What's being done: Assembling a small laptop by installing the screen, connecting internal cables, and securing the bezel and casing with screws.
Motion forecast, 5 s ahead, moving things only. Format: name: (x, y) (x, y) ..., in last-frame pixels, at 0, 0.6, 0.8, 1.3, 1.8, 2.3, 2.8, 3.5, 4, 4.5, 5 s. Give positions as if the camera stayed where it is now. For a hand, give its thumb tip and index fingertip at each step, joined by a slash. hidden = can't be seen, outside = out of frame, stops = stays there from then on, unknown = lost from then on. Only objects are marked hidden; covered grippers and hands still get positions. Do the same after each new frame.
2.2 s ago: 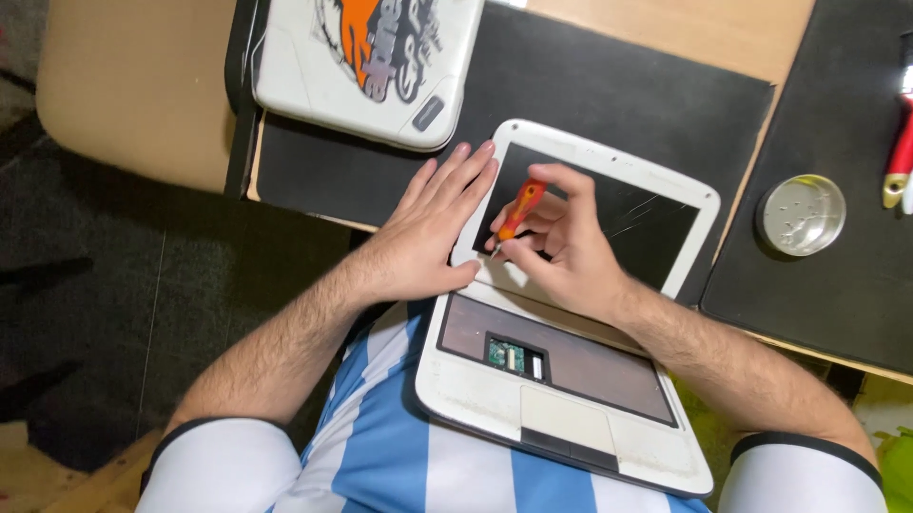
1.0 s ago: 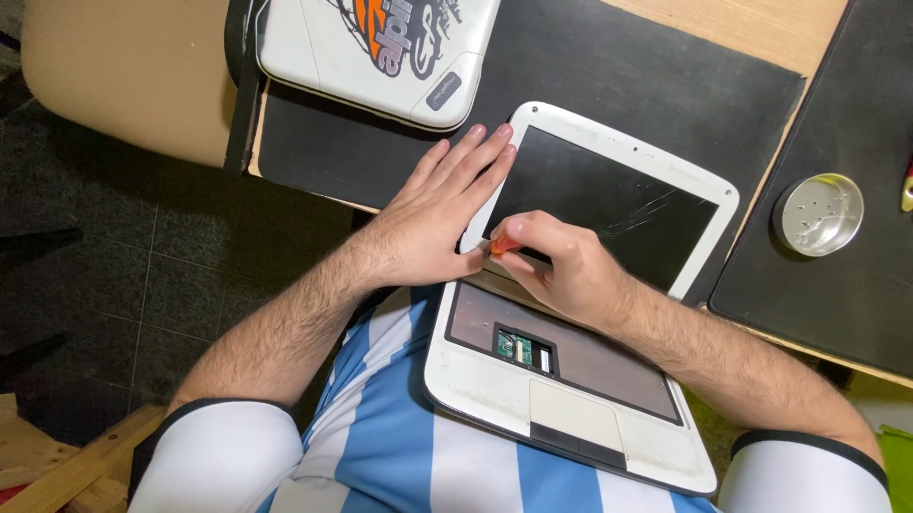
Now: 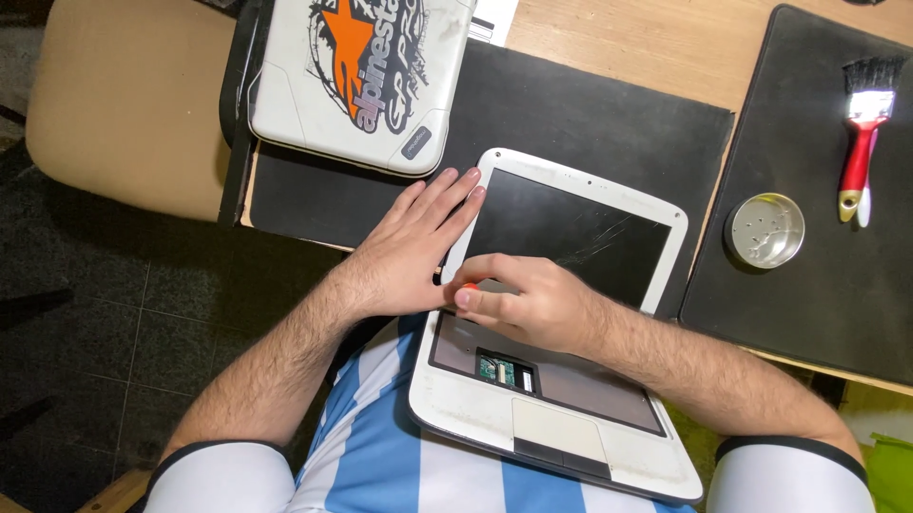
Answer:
right hand: (462, 311)/(454, 298) (469, 287)/(455, 281) (466, 292)/(449, 288) (465, 299)/(457, 295) (472, 305)/(470, 297) (484, 315)/(493, 306) (527, 304)/(493, 304) (495, 305)/(456, 288) (514, 299)/(497, 307) (509, 294)/(498, 309) (528, 293)/(500, 306)

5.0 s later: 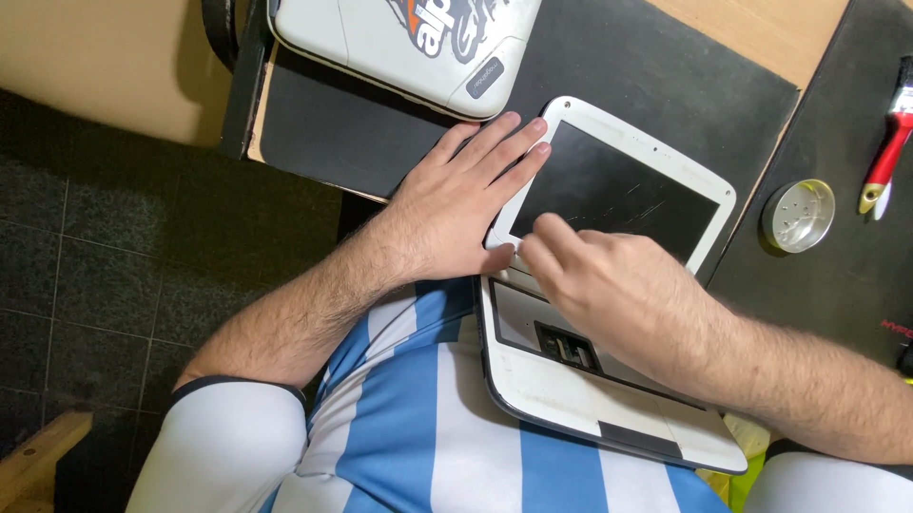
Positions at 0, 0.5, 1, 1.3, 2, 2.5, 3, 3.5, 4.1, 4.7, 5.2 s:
small white and gray laptop: (602, 292) (599, 291) (600, 292) (602, 292) (600, 294) (600, 293) (603, 295) (575, 300) (583, 302) (587, 300) (598, 304)
red and orange screwdriver: hidden hidden hidden hidden hidden hidden (628, 267) (782, 314) (860, 253) (864, 256) (748, 138)
left hand: (513, 250)/(543, 146) (513, 248)/(543, 147) (512, 250)/(544, 146) (516, 246)/(546, 147) (514, 244)/(548, 148) (512, 251)/(547, 147) (523, 232)/(546, 147) (540, 139)/(563, 105) (546, 131)/(560, 120) (545, 122)/(568, 112) (539, 137)/(568, 125)
right hand: (594, 261)/(563, 273) (580, 261)/(547, 262) (568, 258)/(560, 279) (565, 261)/(552, 264) (543, 252)/(551, 285) (526, 254)/(527, 267) (612, 276)/(619, 271) (788, 309)/(768, 304) (841, 237)/(875, 246) (846, 235)/(874, 248) (709, 145)/(775, 106)

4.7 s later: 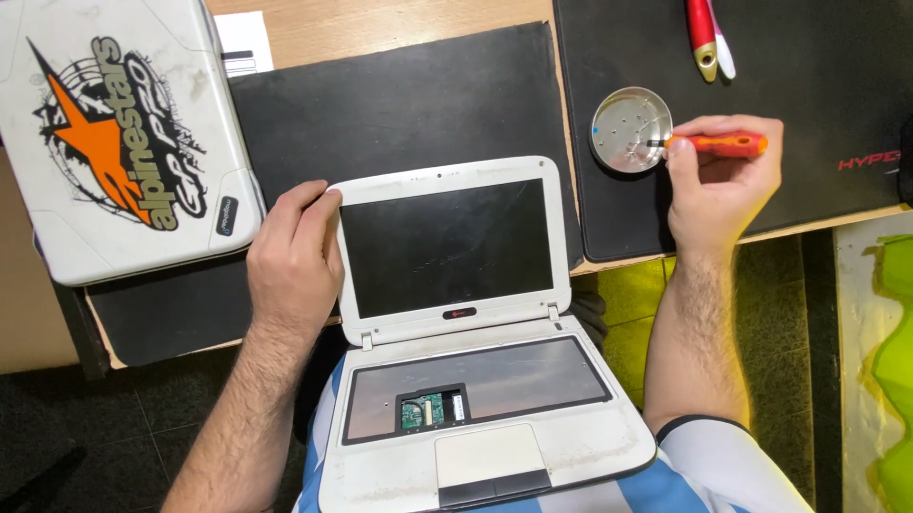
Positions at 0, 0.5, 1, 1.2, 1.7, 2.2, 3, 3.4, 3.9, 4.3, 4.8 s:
red and orange screwdriver: (710, 144) (469, 132) (364, 126) (366, 128) (366, 128) (365, 130) (370, 124) (370, 124) (362, 133) (362, 139) (369, 140)
left hand: (326, 208)/(334, 192) (327, 223)/(341, 201) (325, 220)/(337, 207) (323, 221)/(336, 207) (326, 220)/(338, 207) (325, 219)/(339, 208) (327, 213)/(336, 199) (327, 216)/(336, 198) (326, 224)/(336, 200) (328, 225)/(336, 200) (340, 221)/(343, 203)
right hand: (682, 132)/(714, 131) (450, 154)/(462, 98) (362, 143)/(347, 88) (362, 145)/(348, 91) (362, 146)/(349, 95) (367, 149)/(349, 96) (367, 144)/(354, 92) (367, 143)/(355, 92) (357, 152)/(346, 102) (354, 157)/(342, 110) (364, 155)/(351, 97)

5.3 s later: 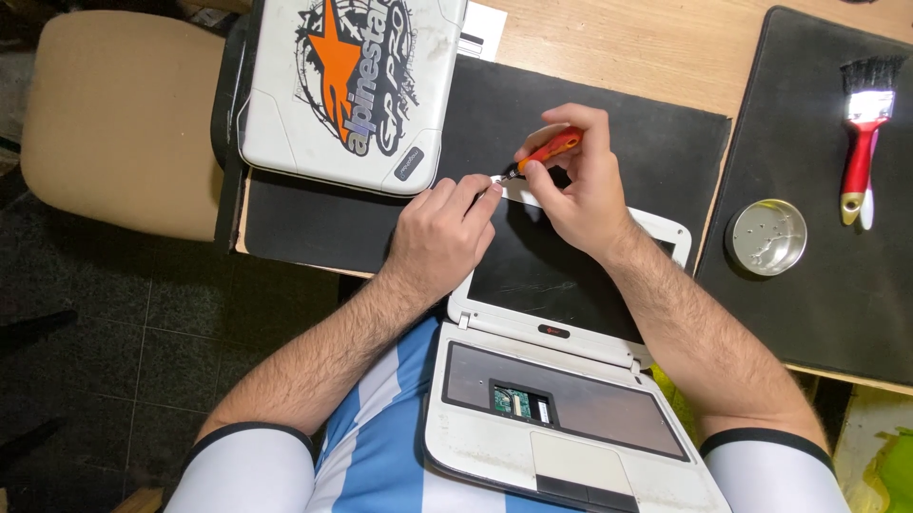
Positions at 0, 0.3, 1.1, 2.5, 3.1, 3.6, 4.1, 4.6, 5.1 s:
red and orange screwdriver: (546, 150) (510, 171) hidden hidden hidden hidden hidden hidden hidden
right hand: (530, 162)/(549, 116) (511, 170)/(508, 159) (502, 186)/(519, 167) (510, 168)/(517, 172) (508, 163)/(524, 173) (510, 162)/(514, 166) (516, 167)/(522, 172) (523, 165)/(523, 175) (517, 163)/(511, 164)

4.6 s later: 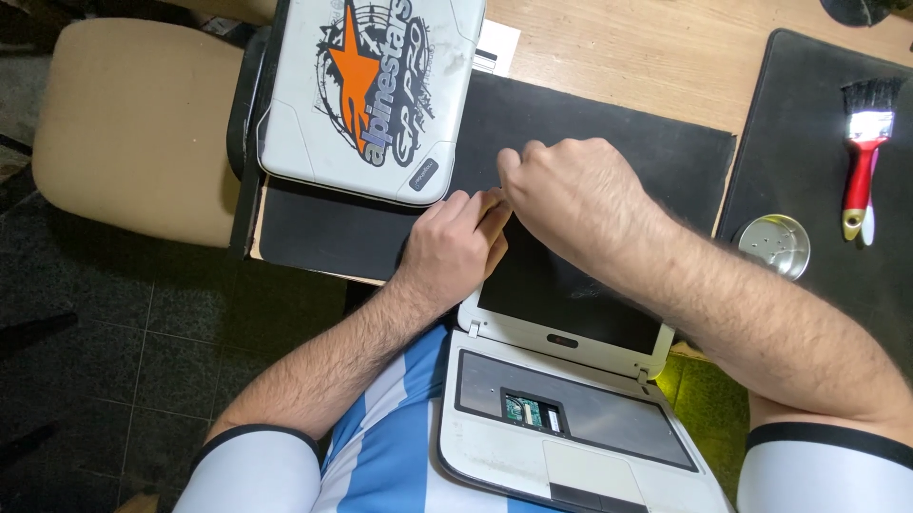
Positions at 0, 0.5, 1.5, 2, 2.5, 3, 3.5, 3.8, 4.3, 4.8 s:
small white and gray laptop: (562, 358) (563, 357) (562, 359) (566, 359) (571, 357) (576, 360) (577, 330) (591, 281) (592, 260) (593, 263)
red and orange screwdriver: hidden hidden hidden (637, 196) (778, 333) (734, 405) (748, 392) (748, 366) (747, 345) (718, 347)
left hand: (494, 223)/(502, 214) (494, 223)/(503, 211) (495, 224)/(503, 214) (492, 219)/(515, 197) (492, 228)/(511, 202) (455, 356)/(465, 336) (455, 337)/(457, 328) (467, 314)/(458, 303) (472, 279)/(465, 266) (532, 251)/(532, 201)
right hand: (540, 178)/(539, 187) (534, 176)/(528, 177) (524, 184)/(521, 188) (633, 209)/(638, 189) (757, 329)/(751, 308) (672, 426)/(721, 421) (685, 401)/(725, 401) (683, 358)/(730, 375) (679, 327)/(735, 350) (645, 354)/(700, 338)

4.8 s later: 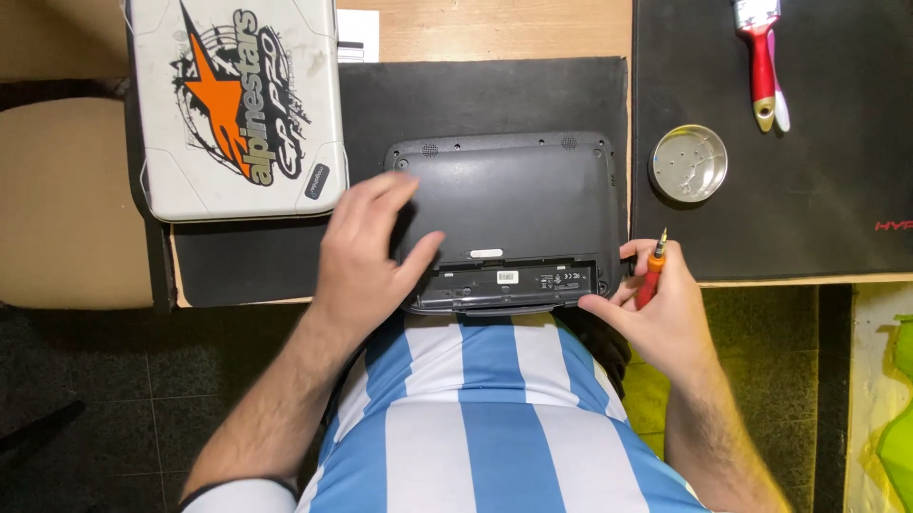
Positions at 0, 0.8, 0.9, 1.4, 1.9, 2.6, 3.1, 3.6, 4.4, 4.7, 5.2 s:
small white and gray laptop: (504, 224) (501, 224) (501, 222) (501, 214) (505, 219) (505, 200) stops
red and orange screwdriver: (652, 272) (644, 247) (634, 223) (666, 224) (714, 137) outside outside outside outside outside outside
round metal screw tin: (689, 164) (689, 164) (689, 164) (689, 164) (680, 146) (558, 22) stops
left hand: (437, 229)/(417, 180) (425, 266)/(406, 228) (425, 286)/(424, 255) (454, 301)/(477, 206) (483, 321)/(461, 237) (518, 261)/(508, 168) (590, 154)/(617, 245) (596, 215)/(607, 262) (509, 146)/(487, 120) (493, 132)/(475, 125) (489, 133)/(475, 123)
right hand: (587, 298)/(634, 269) (587, 253)/(633, 240) (573, 236)/(624, 222) (613, 214)/(643, 225) (649, 180)/(703, 111) (539, 70)/outside outside outside outside outside outside

